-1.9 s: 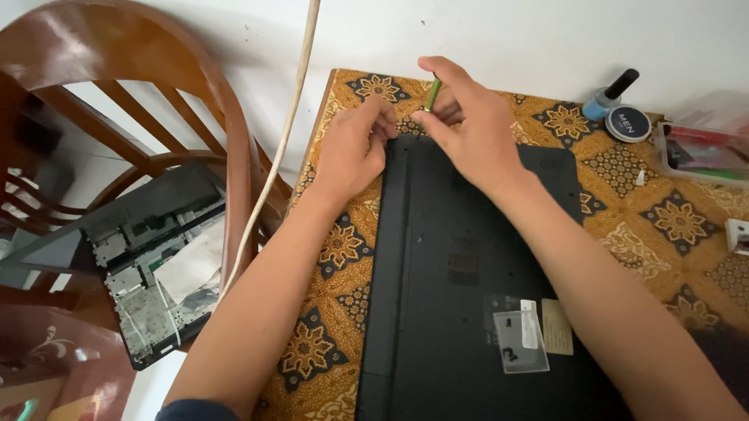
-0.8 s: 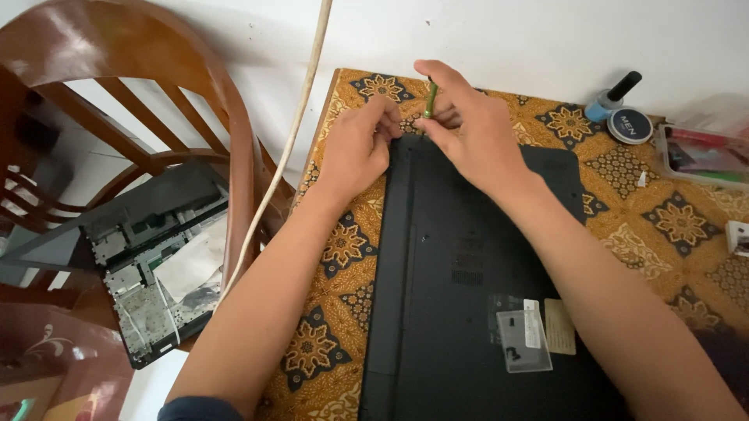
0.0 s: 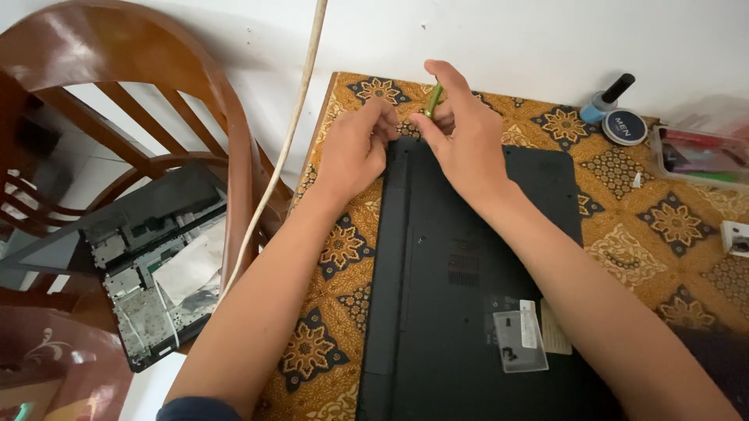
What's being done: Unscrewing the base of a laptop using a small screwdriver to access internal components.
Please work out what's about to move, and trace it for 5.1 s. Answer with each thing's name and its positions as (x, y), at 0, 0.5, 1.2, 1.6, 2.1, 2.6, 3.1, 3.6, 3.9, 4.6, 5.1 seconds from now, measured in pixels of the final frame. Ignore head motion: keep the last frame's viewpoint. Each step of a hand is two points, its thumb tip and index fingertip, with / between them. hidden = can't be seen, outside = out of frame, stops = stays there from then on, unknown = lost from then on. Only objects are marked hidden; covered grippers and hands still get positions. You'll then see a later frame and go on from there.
green precision screwdriver: (433, 102) (424, 106) (433, 105) (568, 76) (640, 258) (654, 257) (645, 257) (666, 266) (666, 265) (663, 258) (673, 257)
clear plastic screw tray: (520, 341) (520, 341) (520, 341) (520, 341) (522, 340) (516, 305) (520, 293) (523, 278) stops
left hand: (369, 142)/(394, 126) (368, 142)/(393, 127) (370, 142)/(394, 128) (426, 174)/(450, 175) (513, 386)/(560, 314) (533, 368)/(511, 264) (508, 318)/(536, 282) (514, 291)/(534, 276) (518, 310)/(520, 278) (518, 276)/(517, 289) (533, 254)/(522, 251)
right hand: (413, 116)/(425, 68) (417, 124)/(413, 69) (413, 116)/(429, 67) (553, 57)/(565, 50) (602, 260)/(664, 204) (626, 248)/(708, 206) (615, 253)/(691, 209) (637, 263)/(731, 220) (638, 264)/(733, 224) (636, 256)/(726, 215) (646, 253)/(746, 216)

